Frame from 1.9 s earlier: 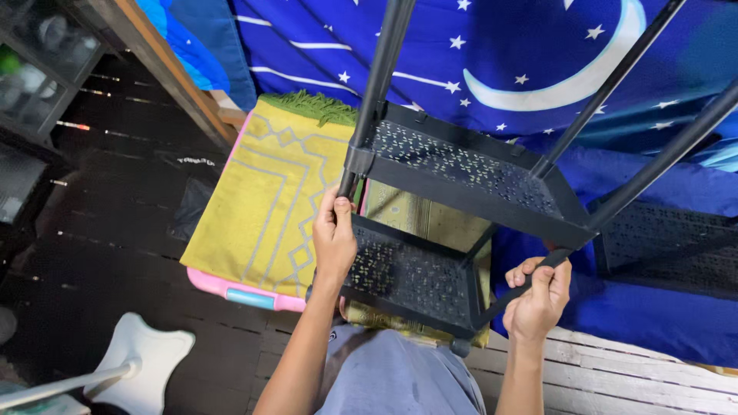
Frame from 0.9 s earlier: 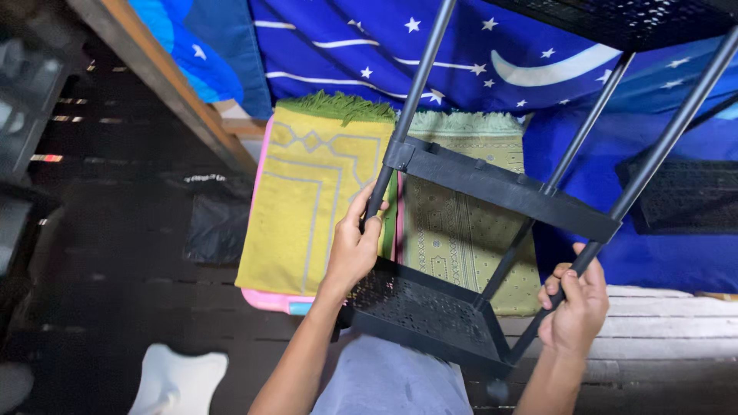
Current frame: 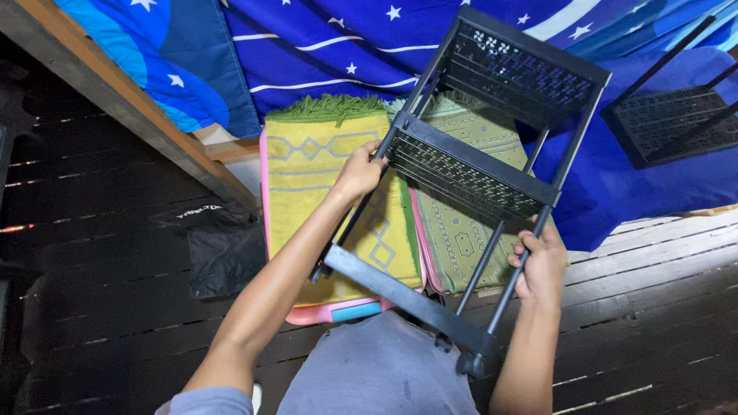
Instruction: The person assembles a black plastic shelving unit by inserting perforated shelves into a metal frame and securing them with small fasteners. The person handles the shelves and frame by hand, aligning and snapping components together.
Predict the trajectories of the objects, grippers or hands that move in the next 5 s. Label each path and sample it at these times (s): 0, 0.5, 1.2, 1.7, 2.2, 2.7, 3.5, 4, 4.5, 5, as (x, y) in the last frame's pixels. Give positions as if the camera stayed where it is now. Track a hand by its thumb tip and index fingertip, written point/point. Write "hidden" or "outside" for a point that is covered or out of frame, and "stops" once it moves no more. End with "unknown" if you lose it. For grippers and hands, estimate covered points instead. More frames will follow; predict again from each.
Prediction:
black three-tier wheeled shelving unit: (470, 173) (449, 169) (451, 167) (450, 165) (447, 162) (450, 161) (445, 163) (443, 165) (440, 159) (417, 153)
left hand: (384, 158)/(385, 142) (377, 140)/(379, 127) (377, 241)/(357, 227) (391, 247)/(331, 244) (386, 246)/(332, 255) (363, 225)/(311, 232) (369, 237)/(321, 226) (363, 236)/(316, 225) (339, 222)/(292, 205) (302, 170)/(268, 144)
right hand: (525, 234)/(533, 217) (497, 225)/(503, 212) (490, 228)/(489, 223) (519, 220)/(509, 215) (539, 196)/(538, 187) (555, 138)/(573, 121) (533, 140)/(567, 113) (535, 136)/(567, 112) (572, 124)/(581, 120) (550, 161)/(560, 160)

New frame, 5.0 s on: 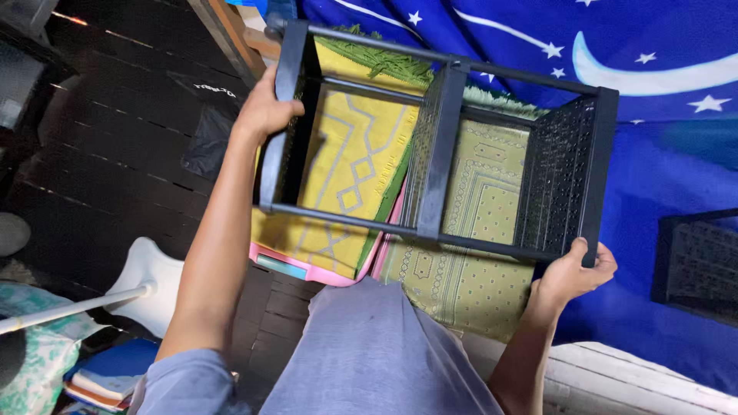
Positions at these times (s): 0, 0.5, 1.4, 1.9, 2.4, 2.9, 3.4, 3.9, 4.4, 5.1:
black three-tier wheeled shelving unit: (436, 152) (435, 147) (438, 142) (436, 142) (438, 140) (456, 136) (444, 116) (442, 113) (452, 117) (452, 117)
left hand: (299, 107)/(279, 59) (313, 79)/(297, 35) (315, 65)/(286, 31) (246, 99)/(235, 87) (254, 147)/(237, 137) (272, 144)/(256, 133) (246, 137)/(236, 125) (261, 128)/(226, 125) (356, 155)/(323, 125) (415, 183)/(401, 144)
right hand: (581, 239)/(593, 245) (563, 251)/(574, 255) (552, 211)/(596, 185) (557, 237)/(572, 214) (542, 246)/(563, 223) (558, 249)/(585, 223) (550, 223)/(571, 197) (552, 216)/(585, 195) (461, 215)/(487, 189) (453, 216)/(482, 189)

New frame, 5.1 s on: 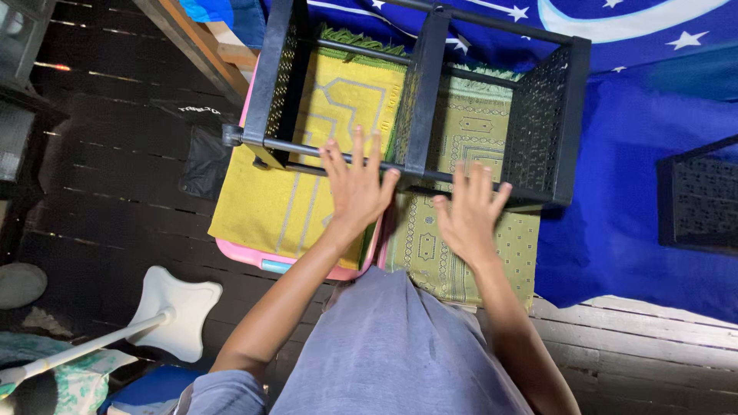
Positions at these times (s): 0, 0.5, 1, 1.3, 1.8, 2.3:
black three-tier wheeled shelving unit: (421, 101) (421, 101) (422, 97) (424, 96) (494, 74) (586, 61)
left hand: (393, 169)/(373, 132) (394, 166)/(374, 126) (280, 104)/(222, 70) (279, 103)/(259, 101) (325, 156)/(309, 157) (413, 186)/(399, 179)
right hand: (438, 196)/(462, 164) (457, 200)/(478, 167) (553, 185)/(564, 181) (551, 186)/(566, 180) (694, 185)/outside (725, 169)/outside

